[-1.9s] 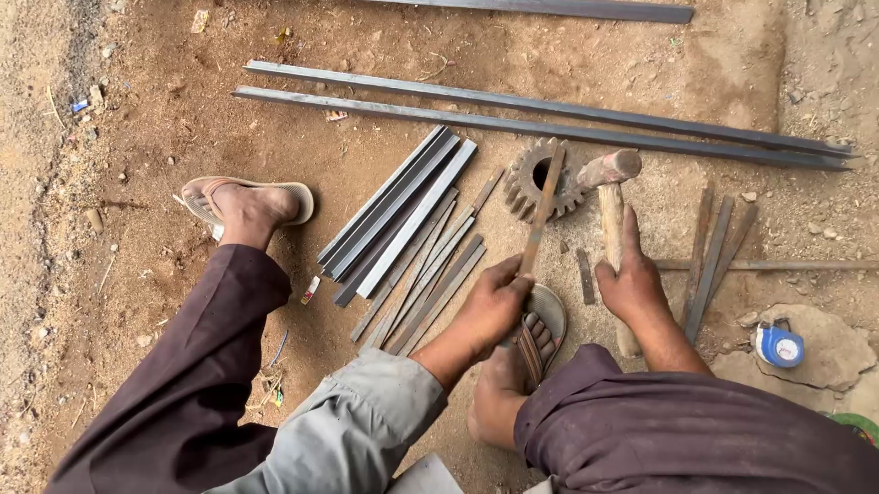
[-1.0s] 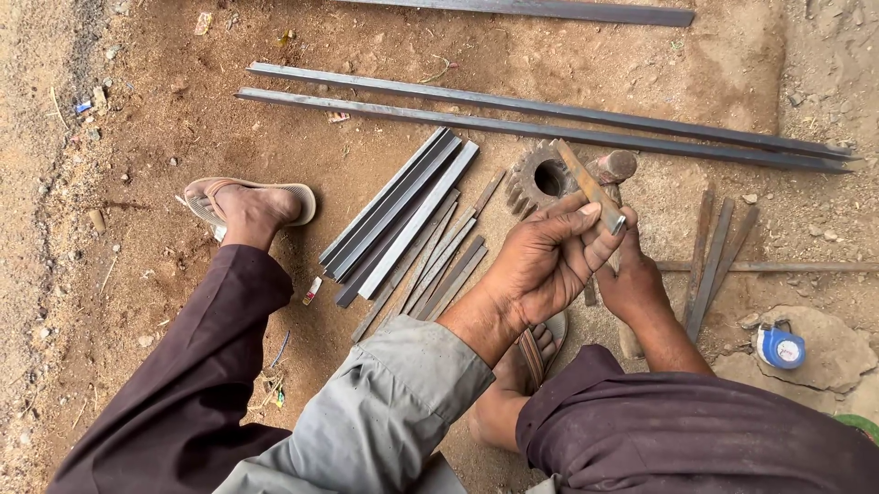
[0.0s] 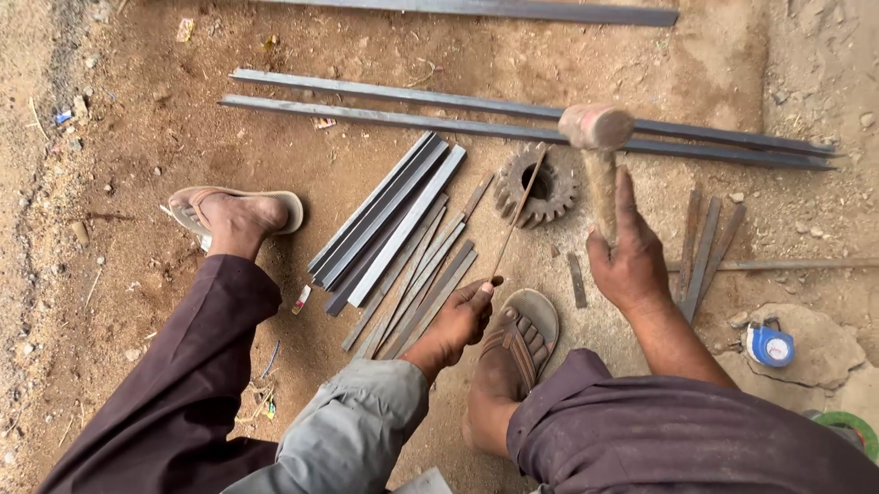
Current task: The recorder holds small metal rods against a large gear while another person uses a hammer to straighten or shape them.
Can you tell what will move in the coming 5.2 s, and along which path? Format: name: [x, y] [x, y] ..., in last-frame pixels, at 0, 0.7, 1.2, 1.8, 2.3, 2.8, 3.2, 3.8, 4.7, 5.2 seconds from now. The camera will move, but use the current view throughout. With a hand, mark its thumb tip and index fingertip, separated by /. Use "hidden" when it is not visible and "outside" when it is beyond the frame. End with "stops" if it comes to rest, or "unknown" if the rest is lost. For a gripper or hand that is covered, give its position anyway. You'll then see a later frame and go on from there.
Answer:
wooden-handled hammer: [603, 199] [571, 288] [508, 298] [508, 298] [508, 298] [573, 288] [598, 277] [655, 160] [568, 193] [571, 199]
rusty flat metal strip: [518, 217] [569, 239] [654, 272] [673, 257] [689, 243] stops
gray-brown flat metal strip: hidden hidden hidden hidden [413, 251] [502, 203] [561, 170] [527, 152] [523, 189] [507, 222]
left hand: [489, 286]/[502, 282] [532, 305]/[527, 285] [403, 340]/[398, 319] [367, 325]/[368, 312] [387, 329]/[401, 312] [474, 259]/[494, 266] [558, 186]/[572, 187] [513, 208]/[517, 226] [493, 261]/[488, 279] [467, 303]/[459, 321]
right hand: [593, 234]/[631, 174] [570, 312]/[582, 293] [643, 306]/[653, 300] [632, 294]/[653, 285] [623, 300]/[642, 284] [588, 309]/[608, 286] [576, 311]/[592, 276] [591, 284]/[605, 253] [573, 236]/[594, 167] [577, 235]/[607, 165]

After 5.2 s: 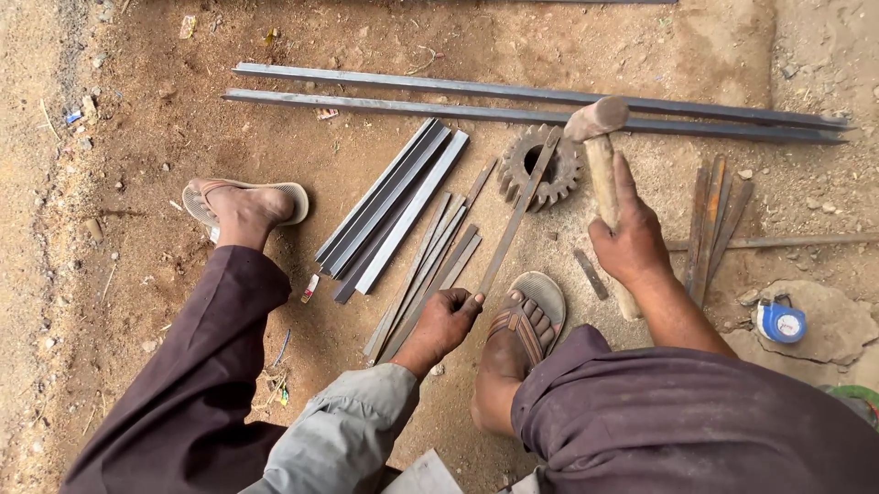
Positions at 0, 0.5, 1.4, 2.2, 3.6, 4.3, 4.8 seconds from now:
wooden-handled hammer: [604, 188] [550, 234] [545, 242] [578, 253] [605, 227] [613, 228] [665, 204]
gray-brown flat metal strip: [519, 214] [520, 230] [561, 179] [528, 191] [589, 178] [590, 173] [525, 210]
left hand: [481, 297]/[474, 315] [512, 276]/[523, 277] [544, 190]/[588, 195] [510, 252]/[510, 256] [576, 200]/[606, 169] [573, 167]/[612, 169] [478, 288]/[488, 253]
right hand: [591, 224]/[621, 153] [587, 242]/[617, 175] [579, 233]/[609, 171] [595, 241]/[624, 174] [590, 238]/[610, 194] [594, 244]/[616, 194] [617, 229]/[651, 157]

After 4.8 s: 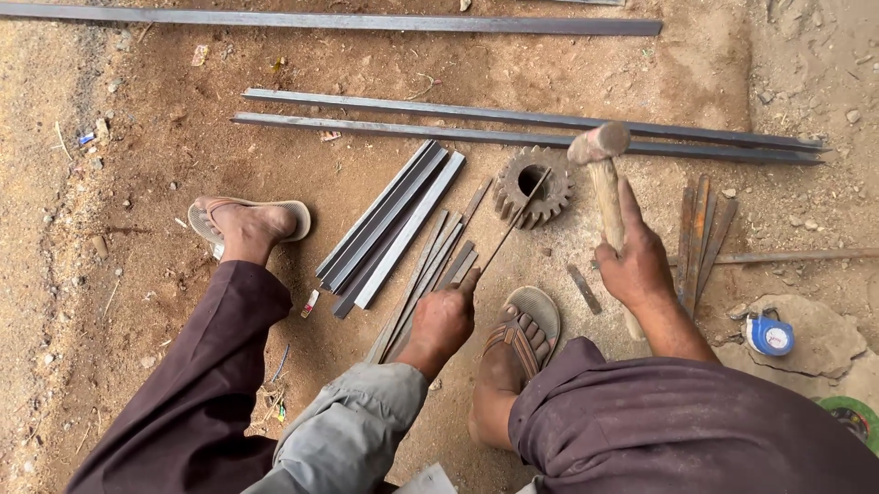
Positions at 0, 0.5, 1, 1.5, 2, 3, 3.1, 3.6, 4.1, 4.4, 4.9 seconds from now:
wooden-handled hammer: [610, 209] [583, 205] [588, 220] [587, 227] [584, 227] [586, 227] [587, 227] [591, 228] [574, 206] [591, 218] [593, 230]
gray-brown flat metal strip: [512, 226] [508, 217] [494, 263] [457, 262] [507, 221] [563, 183] [559, 192] [508, 216] [504, 223] [506, 219] [562, 192]
left hand: [466, 301]/[476, 268] [463, 290]/[473, 256] [472, 289]/[502, 273] [471, 283]/[460, 286] [508, 250]/[502, 239] [545, 187]/[584, 186] [542, 182]/[579, 187] [485, 271]/[485, 274] [482, 269]/[478, 267] [481, 274]/[487, 280] [546, 192]/[589, 194]
right hand: [599, 247]/[631, 179] [586, 249]/[601, 184] [584, 259]/[608, 192] [580, 261]/[607, 194] [578, 263]/[602, 195] [575, 258]/[603, 200] [574, 258]/[603, 199] [582, 256]/[607, 194] [584, 230]/[602, 174] [588, 258]/[613, 193] [578, 263]/[602, 205]

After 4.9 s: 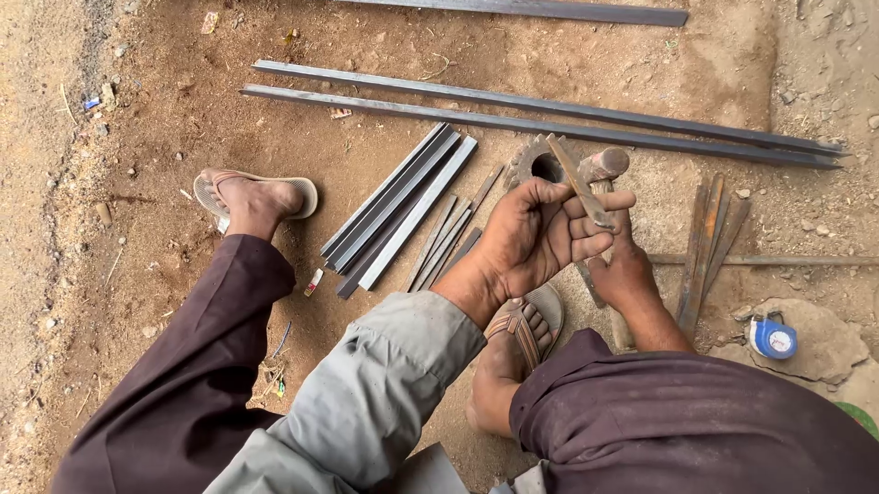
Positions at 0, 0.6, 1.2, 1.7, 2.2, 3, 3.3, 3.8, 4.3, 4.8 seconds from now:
wooden-handled hammer: [607, 224] [610, 226] [581, 202] [616, 235] [613, 234] [606, 286] [616, 291] stops
gray-brown flat metal strip: [580, 184] [545, 223] [527, 189] [541, 225] [593, 184] [582, 235] [665, 246] [721, 264] hidden hidden
left hand: [563, 183]/[608, 187] [549, 232]/[558, 251] [506, 239]/[504, 240] [528, 261]/[537, 256] [588, 202]/[618, 177] [557, 327]/[563, 275] [589, 321]/[581, 301] [411, 347]/[387, 319] [401, 315]/[406, 310] [403, 309]/[404, 301]
right hand: [589, 256]/[617, 198] [597, 259]/[633, 198] [592, 234]/[611, 167] [601, 269]/[639, 207] [595, 268]/[629, 214] [609, 290]/[607, 283] [639, 278]/[642, 267] [698, 296]/[721, 285] [636, 286]/[579, 307] [780, 354]/[728, 348]

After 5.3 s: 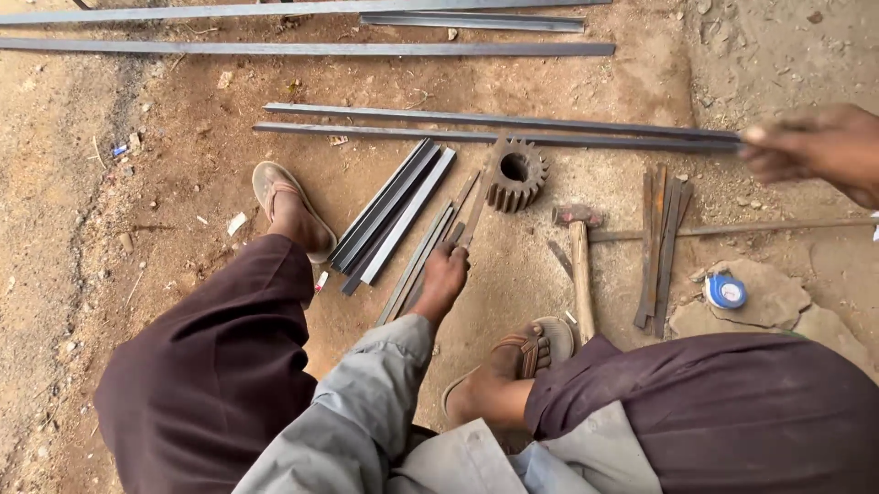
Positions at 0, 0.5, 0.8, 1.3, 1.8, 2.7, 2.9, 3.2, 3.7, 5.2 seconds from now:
wooden-handled hammer: [581, 268] [577, 253] [565, 252] [571, 230] [538, 181] [553, 198] [549, 235] stops
brown flat metal strip: [479, 203] [535, 143] [540, 114] [506, 175] [496, 174] [492, 171] [493, 182] [498, 185] [494, 193] [494, 193]
left hand: [463, 245]/[465, 253] [523, 205]/[535, 201] [535, 169]/[546, 163] [502, 233]/[508, 229] [488, 251]/[481, 241] [487, 251]/[480, 241] [484, 253]/[480, 241] [469, 238]/[457, 238] [397, 121]/[402, 125] unknown
right hand: [756, 134]/[749, 143] [565, 275]/[589, 258] [550, 251]/[551, 253] [558, 238]/[564, 222] [538, 223]/[550, 169] [549, 213]/[570, 180] [543, 239]/[558, 220] [484, 243]/[434, 212] [341, 439]/[288, 422] [372, 348]/[300, 360]

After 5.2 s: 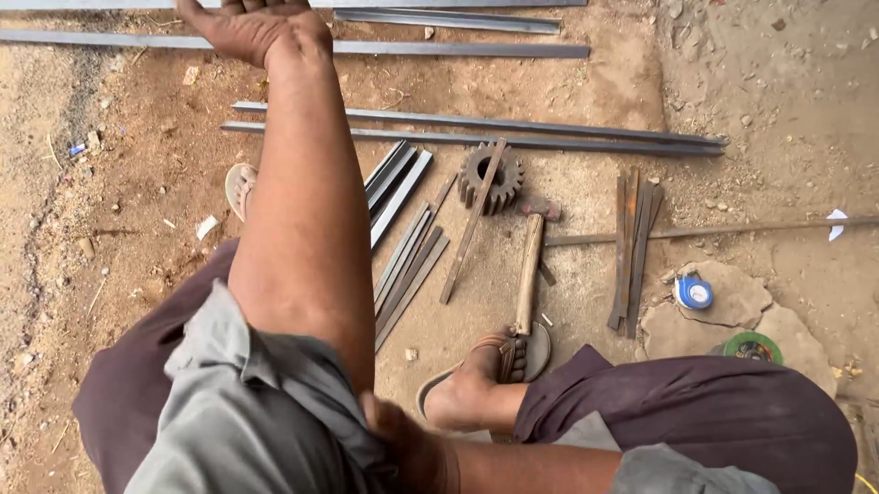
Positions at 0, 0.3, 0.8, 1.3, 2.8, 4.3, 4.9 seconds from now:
wooden-handled hammer: [530, 261] [530, 261] [530, 261] [537, 263] [541, 272] [551, 247] [562, 250]
brown flat metal strip: [474, 221] [474, 221] [474, 221] [481, 227] [519, 186] [481, 234] [513, 217]
right hand: [350, 385]/[271, 395] [418, 337]/[407, 331] [601, 197]/[605, 180] [519, 288]/[545, 279] [523, 293]/[535, 278] [536, 255]/[564, 218] [491, 195]/[501, 195]

